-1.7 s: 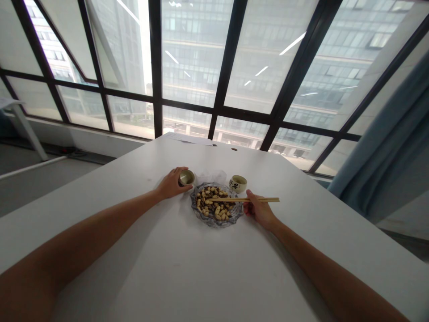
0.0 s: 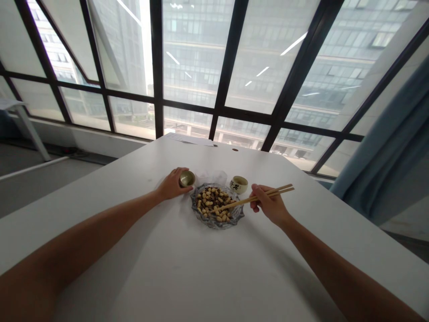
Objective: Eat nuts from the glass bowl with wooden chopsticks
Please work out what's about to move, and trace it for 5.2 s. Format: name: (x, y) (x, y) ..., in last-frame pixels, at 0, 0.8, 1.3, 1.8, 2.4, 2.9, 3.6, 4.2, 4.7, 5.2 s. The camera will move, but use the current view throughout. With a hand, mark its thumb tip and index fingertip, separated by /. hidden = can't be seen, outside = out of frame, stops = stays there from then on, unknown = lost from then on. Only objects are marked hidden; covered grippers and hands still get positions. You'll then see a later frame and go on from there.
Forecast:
pair of wooden chopsticks: (256, 198) (253, 201) (237, 185) (257, 195) (253, 205) (259, 196) (264, 204) (263, 202) (283, 190) (291, 191)
left hand: (192, 188)/(189, 170) (193, 188)/(192, 172) (193, 190)/(194, 174) (192, 190)/(194, 174) (194, 188)/(192, 172) (194, 188)/(192, 171) (193, 182)/(186, 169) (199, 173)/(193, 160) (241, 190)/(239, 172) (238, 195)/(243, 179)
right hand: (252, 186)/(250, 199) (249, 189)/(248, 202) (233, 176)/(230, 186) (245, 181)/(246, 199) (238, 197)/(245, 212) (255, 182)/(253, 197) (270, 187)/(266, 202) (274, 189)/(266, 200) (300, 177)/(290, 190) (306, 181)/(290, 190)

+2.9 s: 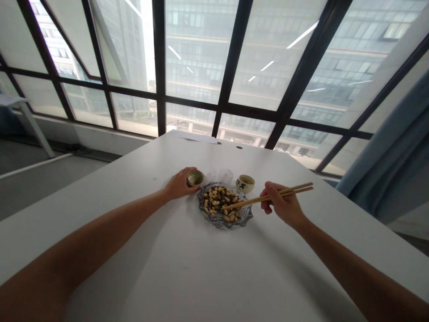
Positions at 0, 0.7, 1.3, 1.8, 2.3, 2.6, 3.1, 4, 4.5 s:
pair of wooden chopsticks: (269, 197) (272, 204) (273, 202) (292, 190) (302, 191) (294, 196) (304, 196) (265, 194) (267, 192)
left hand: (200, 186)/(197, 170) (199, 181)/(192, 168) (205, 172)/(199, 158) (248, 190)/(245, 171) (245, 194)/(249, 178) (244, 195)/(250, 178) (247, 192)/(245, 178) (198, 172)/(194, 166) (199, 175)/(192, 166)
right hand: (266, 182)/(262, 197) (279, 187)/(275, 202) (285, 189)/(275, 200) (311, 177)/(300, 190) (319, 181)/(300, 190) (294, 184)/(285, 192) (313, 180)/(293, 193) (254, 184)/(250, 195) (257, 182)/(256, 193)

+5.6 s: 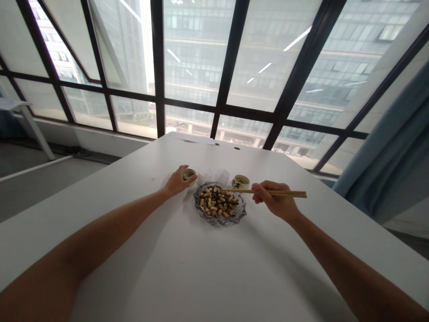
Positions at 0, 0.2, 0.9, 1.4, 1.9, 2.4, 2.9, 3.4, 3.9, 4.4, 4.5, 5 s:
pair of wooden chopsticks: (264, 192) (269, 200) (267, 209) (267, 210) (263, 207) (269, 199) (261, 208) (263, 224) (266, 211) stops
left hand: (195, 176)/(188, 166) (196, 176)/(188, 166) (196, 176)/(188, 167) (197, 177)/(190, 167) (197, 177)/(190, 167) (197, 177)/(190, 167) (199, 183)/(193, 167) (195, 185)/(195, 168) (195, 184)/(196, 168) (196, 178)/(189, 166) (196, 178)/(189, 167) (195, 175)/(193, 162)
right hand: (252, 184)/(253, 194) (267, 189)/(260, 198) (276, 199)/(262, 207) (262, 200)/(256, 210) (252, 197)/(251, 209) (269, 187)/(259, 197) (270, 196)/(257, 206) (260, 216)/(249, 220) (271, 201)/(257, 206) (275, 197)/(259, 205) (275, 197)/(260, 204) (267, 200)/(254, 205)

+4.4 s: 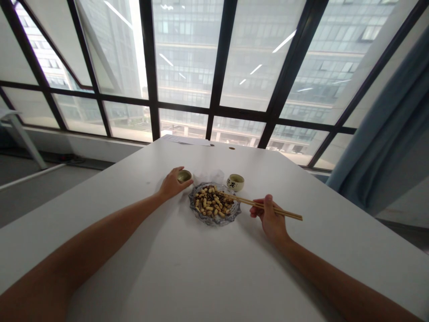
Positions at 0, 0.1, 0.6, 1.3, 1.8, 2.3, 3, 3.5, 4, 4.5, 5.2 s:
pair of wooden chopsticks: (260, 206) (260, 205) (257, 207) (260, 206) (261, 207) (262, 204) (254, 179) (255, 195) (260, 194) (249, 200) (246, 202)
left hand: (192, 180)/(184, 168) (192, 179)/(184, 169) (191, 177)/(188, 163) (204, 176)/(217, 165) (206, 180)/(204, 164) (219, 180)/(226, 163) (225, 180)/(231, 162) (219, 178)/(216, 165) (190, 178)/(185, 169) (191, 179)/(185, 169) (192, 179)/(184, 173)
right hand: (268, 194)/(254, 202) (268, 194)/(255, 202) (260, 197)/(249, 203) (260, 197)/(249, 203) (262, 196)/(250, 202) (268, 195)/(254, 200) (250, 170)/(247, 181) (243, 183)/(243, 200) (251, 183)/(246, 195) (240, 191)/(241, 204) (236, 198)/(235, 202)

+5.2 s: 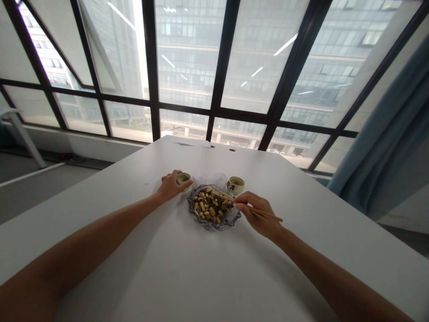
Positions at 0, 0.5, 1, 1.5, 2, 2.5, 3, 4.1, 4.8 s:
pair of wooden chopsticks: (247, 207) (246, 207) (255, 204) (253, 209) (256, 212) (255, 213) (256, 213) stops
right hand: (236, 202)/(235, 206) (237, 203)/(235, 209) (252, 190)/(244, 204) (241, 200)/(243, 212) (241, 202)/(246, 216) (243, 201)/(248, 219) (242, 203)/(246, 219) (244, 205)/(246, 222) (249, 202)/(245, 218)

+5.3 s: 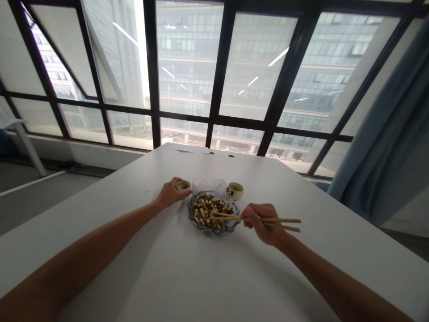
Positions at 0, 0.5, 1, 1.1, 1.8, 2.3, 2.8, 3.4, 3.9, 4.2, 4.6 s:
pair of wooden chopsticks: (257, 220) (252, 222) (252, 221) (252, 221) (252, 223) (252, 224) (252, 225) (251, 227) (250, 227) (254, 219) (251, 214)
right hand: (246, 209)/(245, 225) (238, 212)/(244, 228) (238, 212)/(245, 229) (238, 212)/(245, 229) (237, 213)/(243, 229) (236, 214)/(243, 230) (235, 216)/(241, 230) (234, 218)/(240, 231) (234, 218)/(240, 232) (246, 206)/(242, 221) (240, 203)/(245, 220)

